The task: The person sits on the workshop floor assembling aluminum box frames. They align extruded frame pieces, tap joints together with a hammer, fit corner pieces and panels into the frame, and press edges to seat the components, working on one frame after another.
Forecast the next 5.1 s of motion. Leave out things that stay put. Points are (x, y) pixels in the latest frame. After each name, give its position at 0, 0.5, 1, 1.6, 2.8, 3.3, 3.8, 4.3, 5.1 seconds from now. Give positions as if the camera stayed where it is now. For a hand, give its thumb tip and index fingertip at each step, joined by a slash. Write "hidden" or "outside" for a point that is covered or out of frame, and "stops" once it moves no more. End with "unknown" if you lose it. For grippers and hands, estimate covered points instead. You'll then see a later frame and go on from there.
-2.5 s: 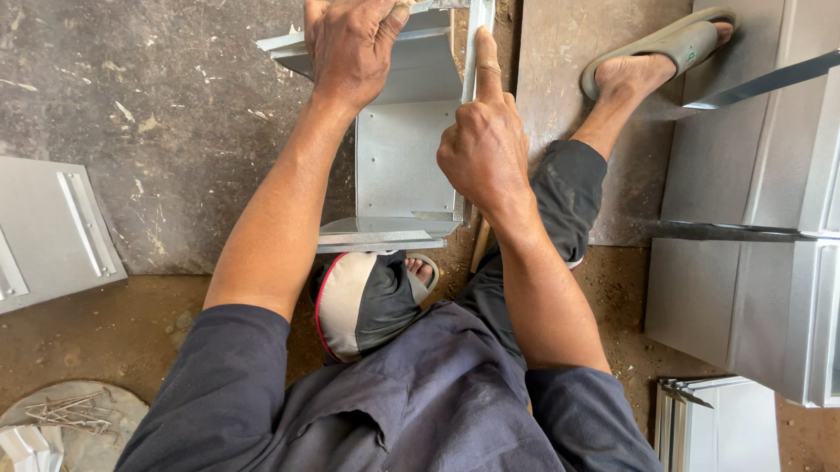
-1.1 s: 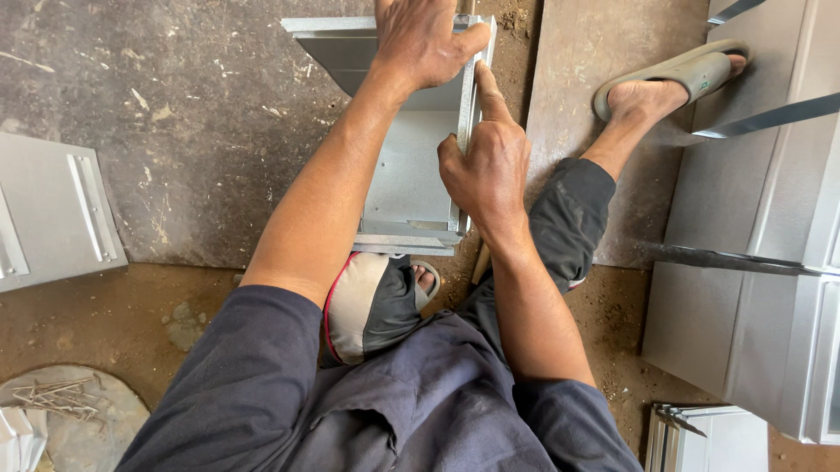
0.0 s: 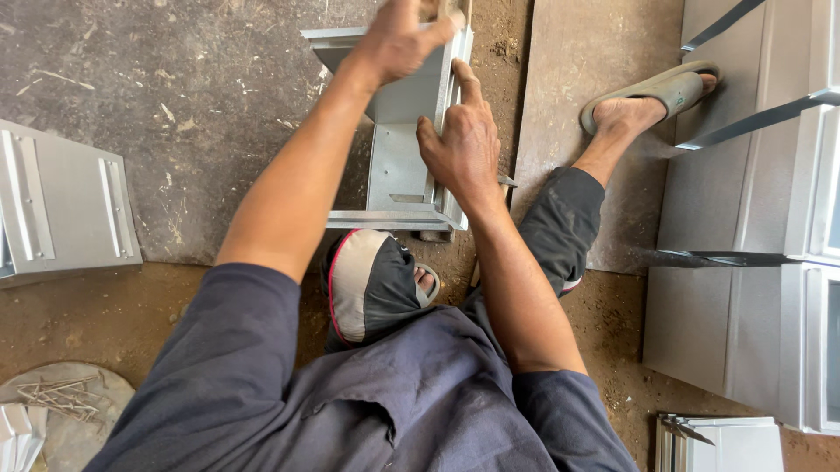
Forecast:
open sheet-metal box frame: (404, 138) (402, 175) (422, 176) (420, 175) (420, 174) (415, 170) (434, 179) (448, 190) (441, 187)
right hand: (425, 123)/(443, 120) (418, 197)/(441, 199) (458, 208)/(464, 205) (463, 216)/(479, 216) unknown

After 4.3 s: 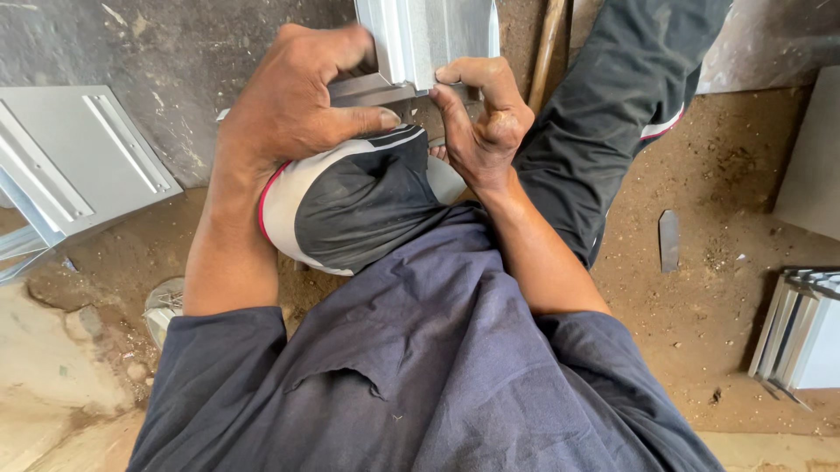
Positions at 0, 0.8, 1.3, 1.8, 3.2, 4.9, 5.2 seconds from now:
open sheet-metal box frame: (413, 39) (408, 34) (432, 16) (420, 33) (422, 29) (387, 47) (353, 50)
wooden-handled hammer: (547, 46) (547, 46) (547, 46) hidden (447, 150) (538, 43) (535, 109)
right hand: (437, 84)/(447, 78) (422, 83)/(435, 75) (422, 71)/(452, 61) (494, 35)/(516, 25) (445, 132)/(455, 145) (519, 96)/(515, 124) (505, 140)/(506, 152)

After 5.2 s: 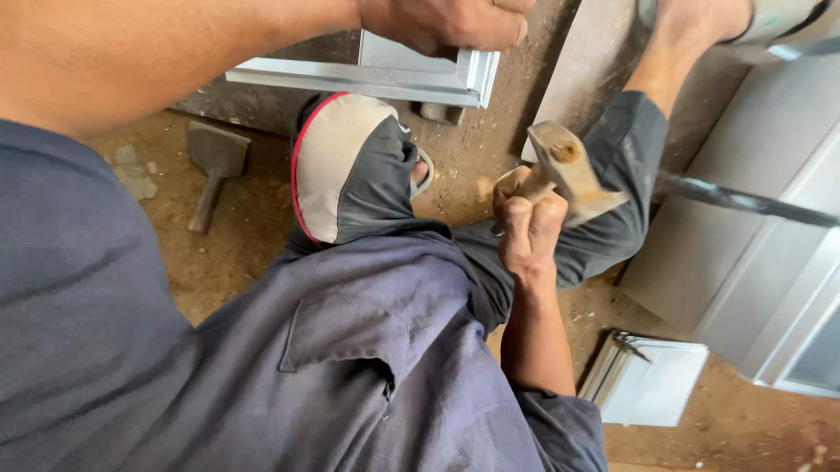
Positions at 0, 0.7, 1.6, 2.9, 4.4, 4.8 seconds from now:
open sheet-metal box frame: (413, 63) outside (443, 22) (448, 30) (447, 29) (440, 23)
wooden-handled hammer: (545, 180) (562, 158) (539, 156) (568, 173) (560, 156) (525, 147)
left hand: (475, 53)/(461, 30) (467, 21)/(462, 8) (432, 65)/outside (429, 55)/outside (430, 52)/outside (431, 55)/outside
right hand: (521, 197)/(502, 203) (529, 173)/(504, 195) (506, 137)/(501, 164) (552, 181)/(504, 210) (565, 145)/(526, 181) (544, 130)/(518, 166)

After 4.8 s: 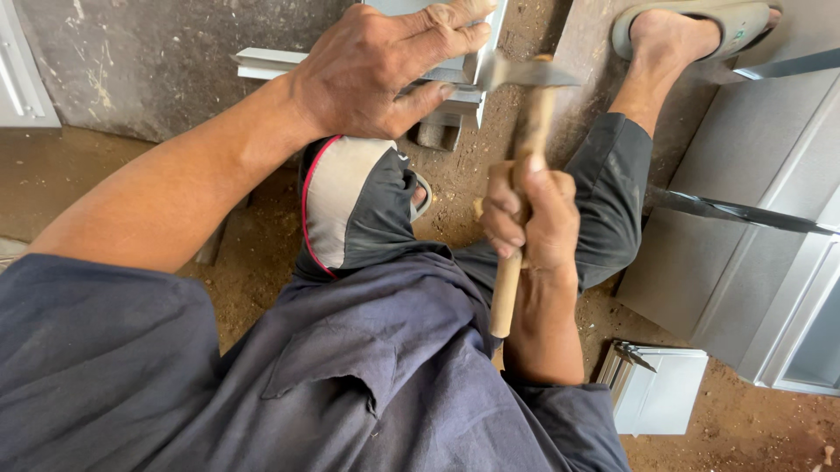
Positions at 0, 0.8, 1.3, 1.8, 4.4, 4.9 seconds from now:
open sheet-metal box frame: (446, 63) (442, 27) (436, 19) (433, 18) hidden hidden
wooden-handled hammer: (528, 170) (553, 159) (545, 160) (541, 154) outside outside
left hand: (438, 91)/(475, 39) (462, 92)/(427, 70) (461, 92)/(425, 72) (459, 91)/(430, 67) unknown
right hand: (548, 154)/(524, 189) (548, 153)/(519, 199) (544, 144)/(517, 191) (545, 153)/(518, 179) outside/(553, 49) outside/(541, 46)

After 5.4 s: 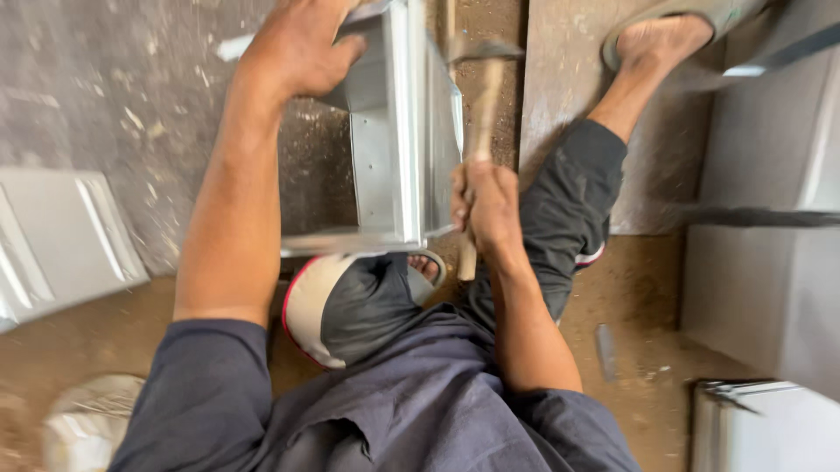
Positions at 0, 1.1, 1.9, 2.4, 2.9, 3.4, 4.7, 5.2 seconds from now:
wooden-handled hammer: (480, 144) (452, 146) (471, 141) (453, 99) (440, 101) (473, 99) (518, 124) (514, 120)
right hand: (476, 152)/(459, 184) (446, 159)/(443, 204) (464, 151)/(451, 188) (455, 104)/(446, 152) (434, 113)/(448, 159) (450, 101)/(447, 137) (502, 125)/(499, 143) unknown

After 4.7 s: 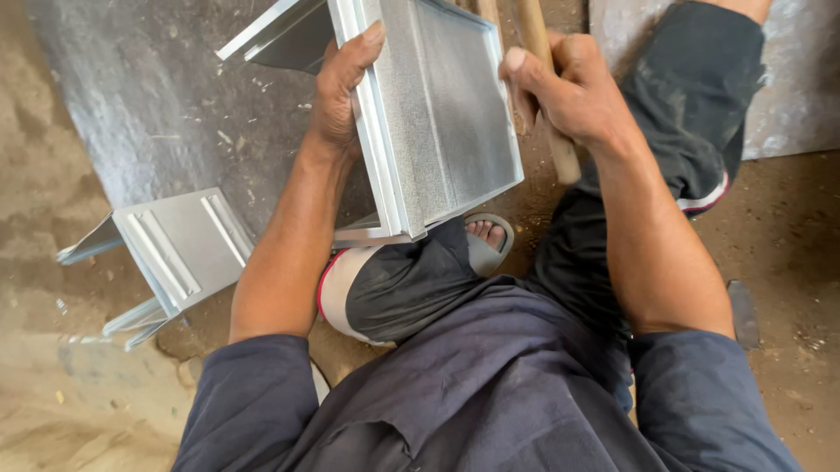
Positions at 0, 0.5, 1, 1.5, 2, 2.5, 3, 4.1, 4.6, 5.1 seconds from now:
open sheet-metal box frame: (413, 118) (410, 121) (406, 121) (409, 112) (404, 120) (371, 124) (366, 127) (381, 125) (377, 125) (380, 116)
wooden-handled hammer: (538, 52) (537, 46) (535, 41) (534, 36) (462, 79) (462, 52) (449, 1) outside (496, 30) outside
left hand: (372, 42)/(401, 28) (368, 42)/(404, 33) (366, 51)/(399, 20) (367, 52)/(389, 13) (366, 43)/(380, 36) (366, 42)/(386, 40) (381, 30)/(399, 27) (397, 22)/(405, 18) (392, 8)/(371, 17) (383, 4)/outside

